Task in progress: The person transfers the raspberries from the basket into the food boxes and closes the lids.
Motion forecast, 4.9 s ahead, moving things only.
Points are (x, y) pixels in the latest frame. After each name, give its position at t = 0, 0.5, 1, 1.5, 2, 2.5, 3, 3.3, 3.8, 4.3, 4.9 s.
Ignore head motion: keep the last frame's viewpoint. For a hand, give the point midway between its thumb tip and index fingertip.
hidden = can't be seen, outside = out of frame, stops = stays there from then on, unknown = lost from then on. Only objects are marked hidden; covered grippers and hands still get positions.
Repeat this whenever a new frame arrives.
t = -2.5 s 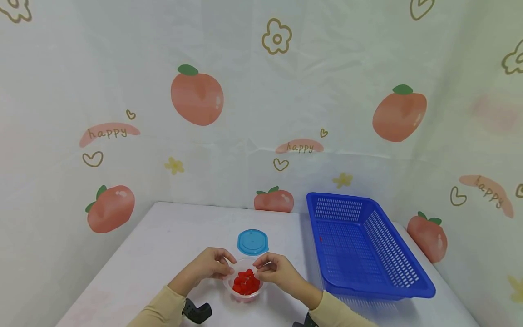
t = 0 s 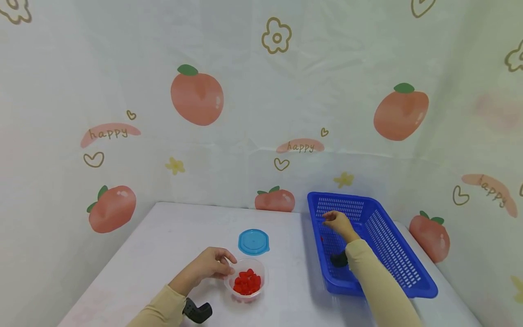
red raspberry: (322, 240) (322, 240) (322, 240) (322, 239) (322, 229) (331, 202) (327, 194) (311, 209) (275, 253) (261, 275) (259, 275)
right hand: (323, 222) (320, 237) (321, 243) (321, 244) (321, 231) (327, 203) (322, 195) (306, 210) (269, 255) (255, 278) (253, 279)

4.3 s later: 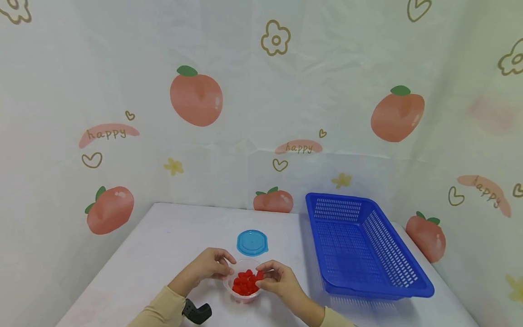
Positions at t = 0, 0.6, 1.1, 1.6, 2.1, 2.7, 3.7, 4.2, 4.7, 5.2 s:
left hand: (231, 270) (231, 270) (231, 270) (231, 266) (226, 246) (230, 232) (238, 232) (239, 234) (237, 241) (237, 233)
right hand: (254, 279) (252, 279) (253, 278) (258, 268) (267, 232) (269, 217) (267, 234) (267, 235) (261, 239) (260, 236)

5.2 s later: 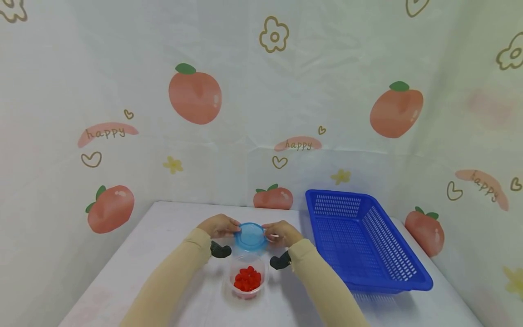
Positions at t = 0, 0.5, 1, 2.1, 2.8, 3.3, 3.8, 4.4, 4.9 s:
round translucent blue lid: (250, 236) (249, 228) (247, 227) (247, 244) (249, 244) (248, 246) (247, 262) (246, 269) (246, 271)
left hand: (237, 231) (235, 220) (233, 219) (236, 255) (235, 245) (233, 245) (232, 260) (231, 269) (231, 270)
right hand: (261, 233) (259, 223) (261, 225) (261, 243) (263, 241) (262, 242) (260, 258) (259, 266) (258, 269)

